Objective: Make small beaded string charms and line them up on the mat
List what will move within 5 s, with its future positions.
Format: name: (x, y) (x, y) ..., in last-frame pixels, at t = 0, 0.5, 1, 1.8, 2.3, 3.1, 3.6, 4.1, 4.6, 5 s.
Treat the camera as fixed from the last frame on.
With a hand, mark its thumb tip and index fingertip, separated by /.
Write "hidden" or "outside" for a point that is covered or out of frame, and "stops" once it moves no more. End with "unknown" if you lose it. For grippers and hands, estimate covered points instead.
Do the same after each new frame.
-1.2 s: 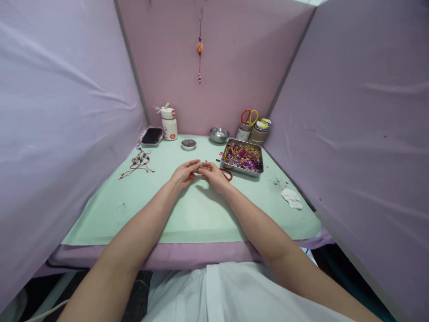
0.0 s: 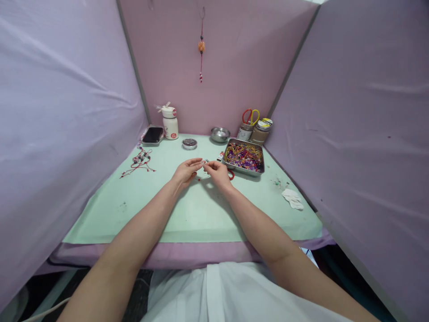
thin string charm with red and clear beads: (199, 178) (199, 178) (199, 179) (200, 178) (199, 177) (200, 176) (200, 174) (204, 173) (201, 168) (204, 163)
left hand: (204, 164)/(203, 159) (206, 166)/(203, 159) (205, 164)/(203, 156) (204, 166)/(205, 167) (203, 171)/(207, 168) (203, 171)/(204, 173) (200, 167)/(201, 169) (202, 167)/(199, 169) (198, 167)/(199, 163) (196, 164)/(196, 157)
right hand: (204, 165)/(205, 168) (204, 166)/(209, 163) (203, 166)/(207, 163) (210, 158)/(210, 162) (210, 157)/(210, 162) (208, 158)/(209, 163) (202, 165)/(204, 166) (207, 166)/(205, 169) (208, 165)/(207, 167) (209, 162)/(208, 166)

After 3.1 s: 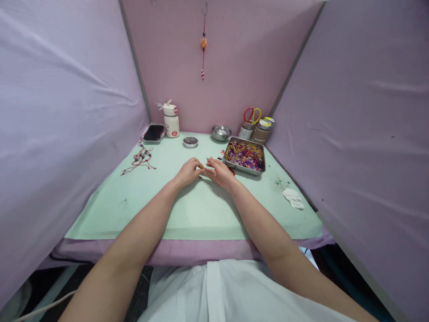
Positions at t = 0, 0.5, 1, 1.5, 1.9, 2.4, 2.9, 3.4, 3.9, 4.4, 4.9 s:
thin string charm with red and clear beads: (200, 174) (201, 172) (205, 171) (202, 166) (204, 161) (205, 161) (204, 162) (205, 163) (205, 164) (211, 176) (212, 176)
left hand: (203, 169)/(205, 171) (201, 165)/(202, 167) (202, 165)/(200, 167) (199, 165)/(200, 162) (197, 162)/(196, 155) (200, 161)/(198, 156) (200, 161)/(197, 155) (201, 162)/(198, 156) (204, 162)/(199, 155) (206, 163)/(201, 159) (205, 161)/(202, 160)
right hand: (209, 156)/(210, 161) (203, 164)/(205, 164) (207, 164)/(206, 167) (209, 163)/(208, 165) (210, 160)/(209, 164) (209, 161)/(208, 165) (209, 162)/(208, 165) (209, 163)/(207, 166) stops

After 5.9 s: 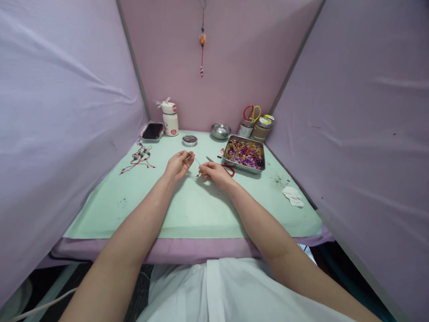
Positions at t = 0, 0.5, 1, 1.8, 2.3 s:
left hand: (188, 151)/(186, 152) (184, 153)/(182, 153) (198, 158)/(197, 165) (201, 161)/(202, 162) (207, 169)/(205, 172)

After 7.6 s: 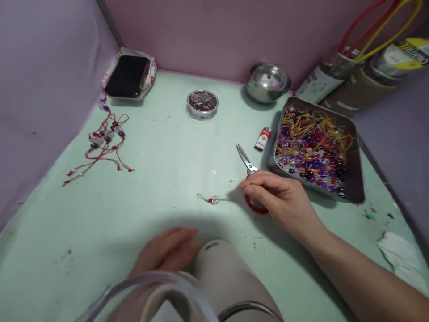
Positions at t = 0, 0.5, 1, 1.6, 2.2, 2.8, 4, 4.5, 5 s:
thin string charm with red and clear beads: (214, 199) (245, 169) (252, 168) (254, 161) (235, 184) (227, 184) (235, 172) stops
small red bead: hidden hidden hidden hidden hidden (328, 135) (251, 166) stops
right hand: (244, 185)/(241, 192) (250, 169)/(243, 173) (257, 163)/(248, 163) (320, 128)/(317, 122) (311, 141)/(307, 146) (336, 135)/(336, 130) (253, 168)/(253, 162) stops

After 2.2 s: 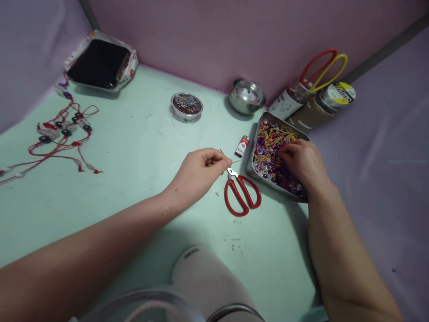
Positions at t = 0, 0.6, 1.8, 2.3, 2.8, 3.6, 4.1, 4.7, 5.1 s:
thin string charm with red and clear beads: (219, 188) (210, 189) (218, 177) (218, 176) (219, 176) (218, 177) (217, 174) stops
small red bead: hidden (294, 147) (234, 171) stops
left hand: (234, 160)/(230, 169) (229, 159)/(226, 168) (222, 168)/(223, 171) (221, 169)/(224, 172) (224, 168)/(225, 171) (226, 172)/(227, 175) (225, 175)/(227, 177) stops
right hand: (281, 152)/(278, 155) (299, 148)/(299, 143) (235, 173)/(235, 168) stops

